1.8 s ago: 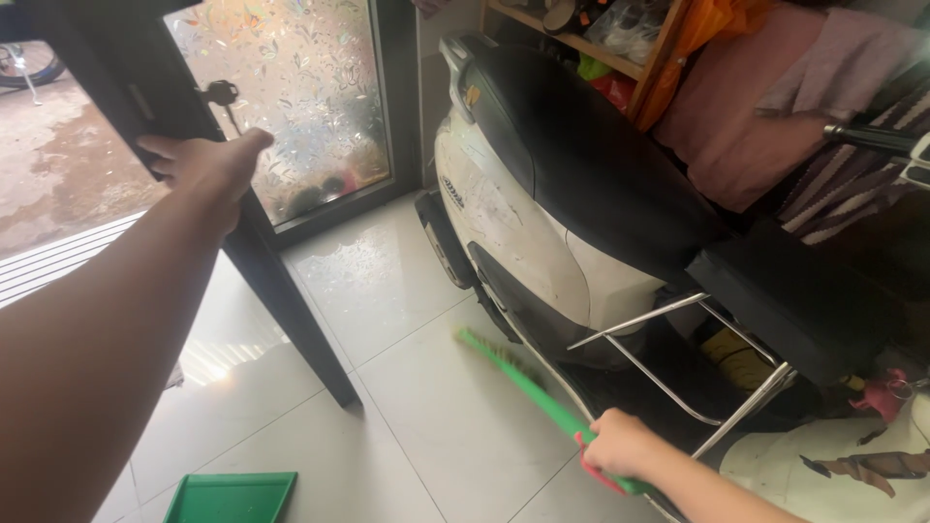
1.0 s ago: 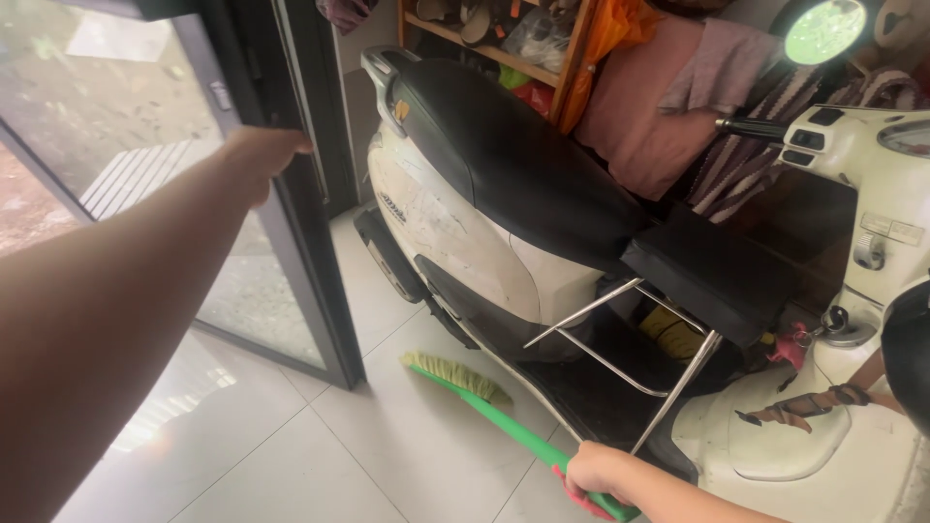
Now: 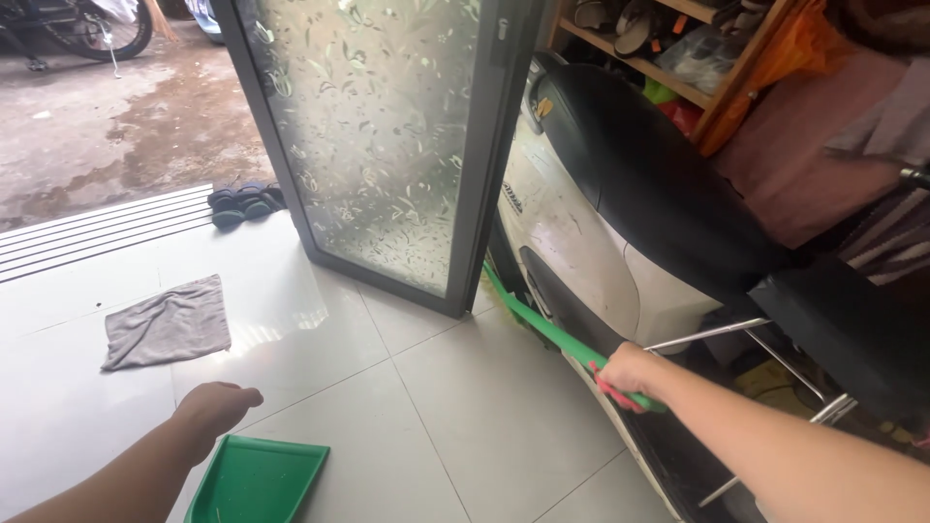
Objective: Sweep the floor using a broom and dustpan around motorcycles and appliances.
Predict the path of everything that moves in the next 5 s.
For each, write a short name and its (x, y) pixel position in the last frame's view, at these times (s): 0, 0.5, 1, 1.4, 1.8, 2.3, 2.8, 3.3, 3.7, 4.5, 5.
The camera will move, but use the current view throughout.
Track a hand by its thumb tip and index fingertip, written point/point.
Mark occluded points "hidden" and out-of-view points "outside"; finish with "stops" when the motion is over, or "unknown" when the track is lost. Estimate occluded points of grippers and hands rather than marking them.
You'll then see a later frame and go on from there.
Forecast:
green broom with yellow bristles: (548, 330) (522, 341) (482, 473) outside outside outside outside outside outside outside (610, 464)
green long-handled dustpan: (259, 481) (259, 481) (259, 481) (259, 481) (259, 481) (259, 481) outside outside outside (342, 488) (448, 448)
left hand: (258, 399)/(247, 400) (202, 435)/(186, 439) (185, 452)/(172, 433) (127, 500)/(117, 473) outside/(49, 515) outside/(18, 510) outside outside/(104, 496) (85, 520)/(114, 504) (295, 449)/(316, 435) (366, 430)/(389, 417)
right hand: (597, 384)/(602, 389) (568, 393)/(575, 396) outside outside outside outside outside outside outside outside (586, 495)/(583, 497)

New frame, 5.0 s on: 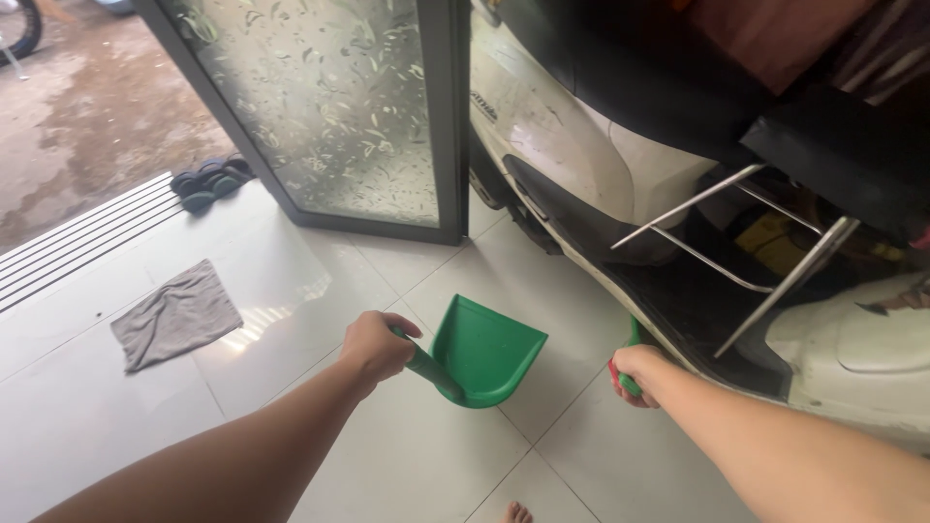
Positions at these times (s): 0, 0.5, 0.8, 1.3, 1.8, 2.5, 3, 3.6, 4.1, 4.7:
green broom with yellow bristles: (635, 337) (580, 367) (554, 366) (540, 316) (412, 472) (359, 488) outside outside outside outside
green long-handled dustpan: (481, 353) (439, 391) (402, 402) (392, 418) (364, 519) outside outside outside outside outside
left hand: (398, 354)/(416, 339) (382, 369)/(395, 354) (346, 380)/(362, 366) (300, 449)/(305, 438) outside outside outside outside outside outside
right hand: (618, 370)/(615, 372) (597, 418)/(595, 424) (641, 440)/(637, 443) (580, 355)/(579, 358) (485, 516)/(480, 513) (396, 490)/(401, 496) outside outside outside outside

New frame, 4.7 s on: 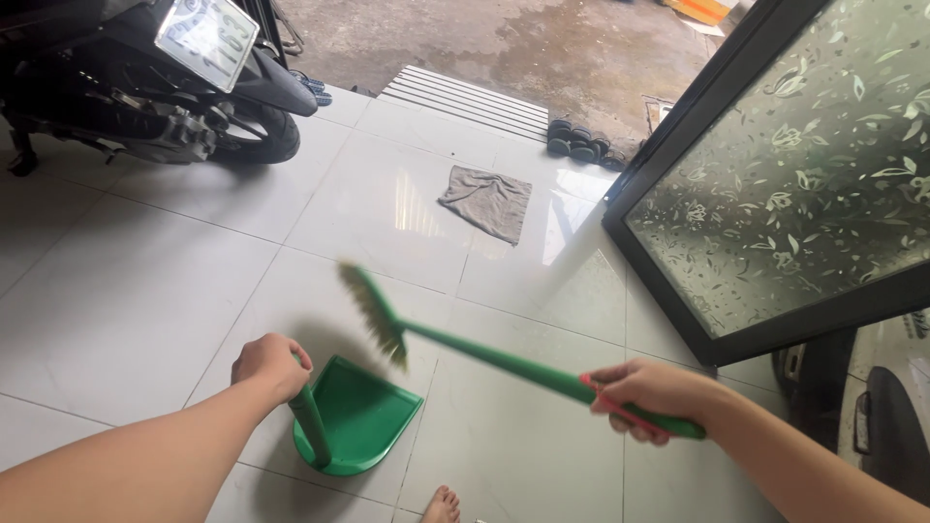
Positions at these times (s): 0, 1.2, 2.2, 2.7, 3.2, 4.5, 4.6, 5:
green broom with yellow bristles: (472, 349) (365, 496) outside outside outside outside outside outside
green long-handled dustpan: (355, 417) (120, 480) (185, 466) outside outside outside outside outside
left hand: (294, 378)/(305, 372) (20, 451)/(52, 440) (100, 427)/(132, 421) (138, 491)/(169, 483) outside outside outside outside
right hand: (600, 410)/(579, 390) outside outside outside outside outside outside outside

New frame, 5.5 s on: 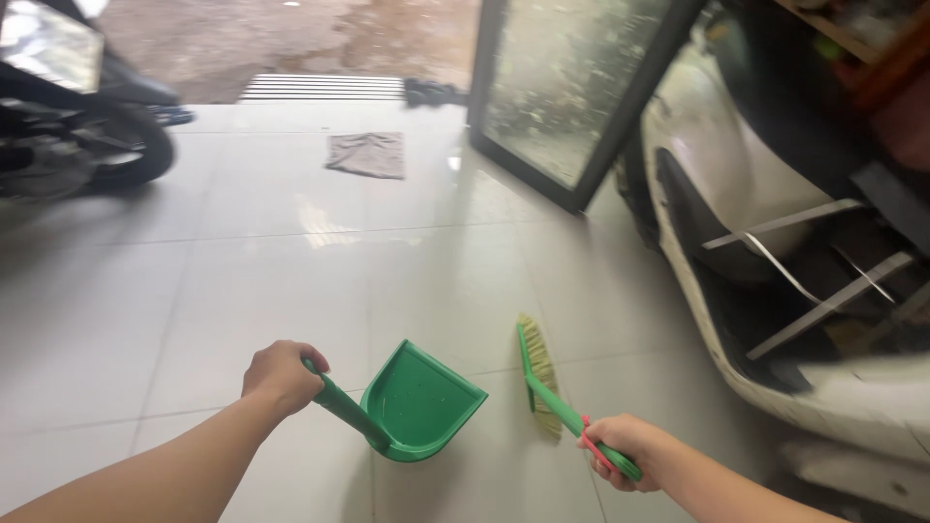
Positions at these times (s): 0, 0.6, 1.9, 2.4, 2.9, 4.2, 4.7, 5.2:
green broom with yellow bristles: (552, 400) (292, 357) (166, 331) (125, 291) (122, 305) (68, 377) outside outside
green long-handled dustpan: (417, 402) (104, 449) (13, 428) (9, 389) outside outside outside outside
left hand: (307, 384)/(322, 373) outside outside outside outside outside outside outside
right hand: (583, 439)/(592, 446) (328, 375)/(338, 374) (223, 356)/(228, 358) (229, 296)/(236, 283) (162, 334)/(186, 322) (101, 414)/(104, 432) outside outside

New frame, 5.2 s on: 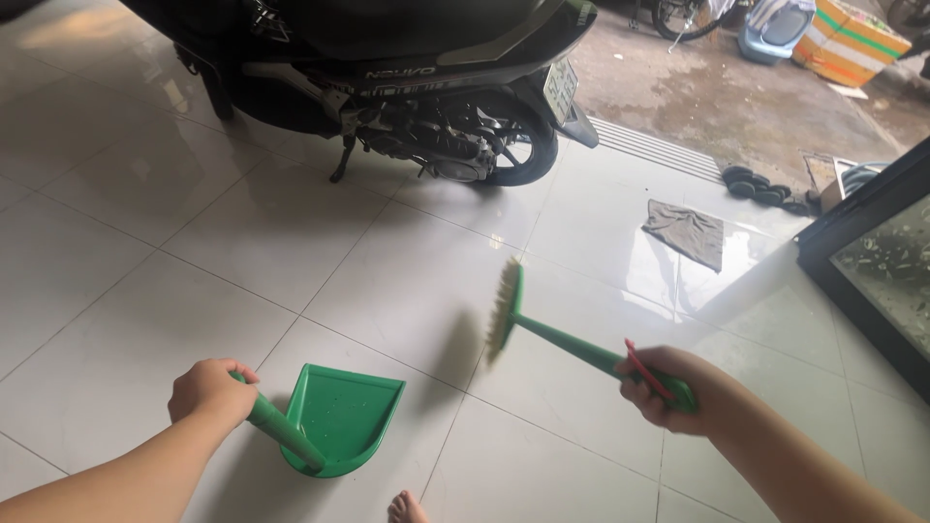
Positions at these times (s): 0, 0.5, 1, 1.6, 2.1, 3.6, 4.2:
green broom with yellow bristles: (555, 337) (547, 393) (403, 376) (334, 344) (330, 361) (340, 263) (200, 274)
green long-handled dustpan: (340, 420) (329, 420) (255, 425) (237, 372) (223, 373) (140, 332) (28, 351)
left hand: (237, 402)/(252, 389) (223, 420)/(240, 406) (204, 405)/(218, 400) (179, 366)/(197, 364) (152, 365)/(173, 347) (57, 328)/(62, 315) outside
right hand: (621, 362)/(634, 369) (586, 411)/(589, 428) (451, 435)/(451, 435) (414, 420)/(426, 412) (353, 426)/(357, 426) (367, 270)/(371, 282) (243, 292)/(250, 295)

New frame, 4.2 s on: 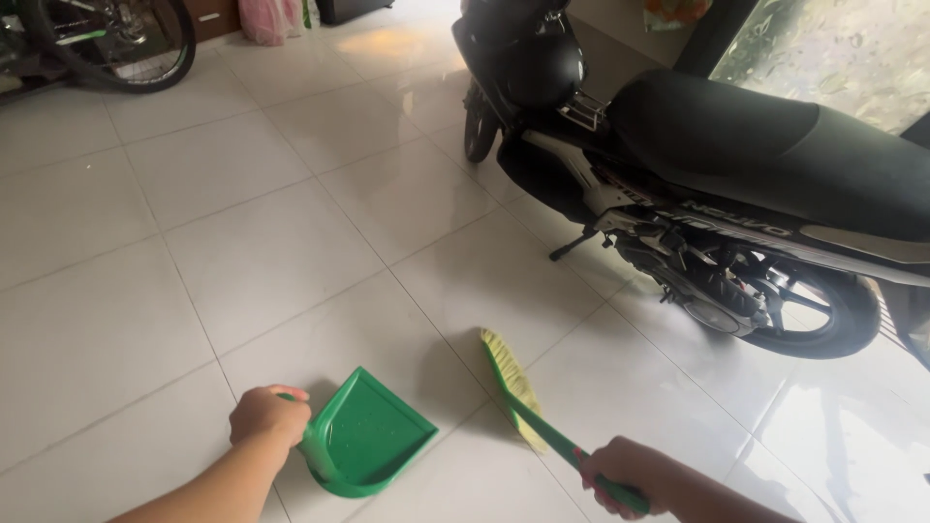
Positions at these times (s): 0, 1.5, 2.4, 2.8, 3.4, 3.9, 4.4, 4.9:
green broom with yellow bristles: (538, 424) hidden (406, 443) (442, 405) (324, 483) (299, 441) (111, 517) outside
green long-handled dustpan: (365, 433) (327, 422) (315, 425) (282, 437) (248, 485) outside outside outside
left hand: (291, 422)/(302, 402) (251, 378)/(273, 371) (244, 377)/(253, 375) (187, 408)/(199, 401) (143, 462)/(148, 469) outside outside outside

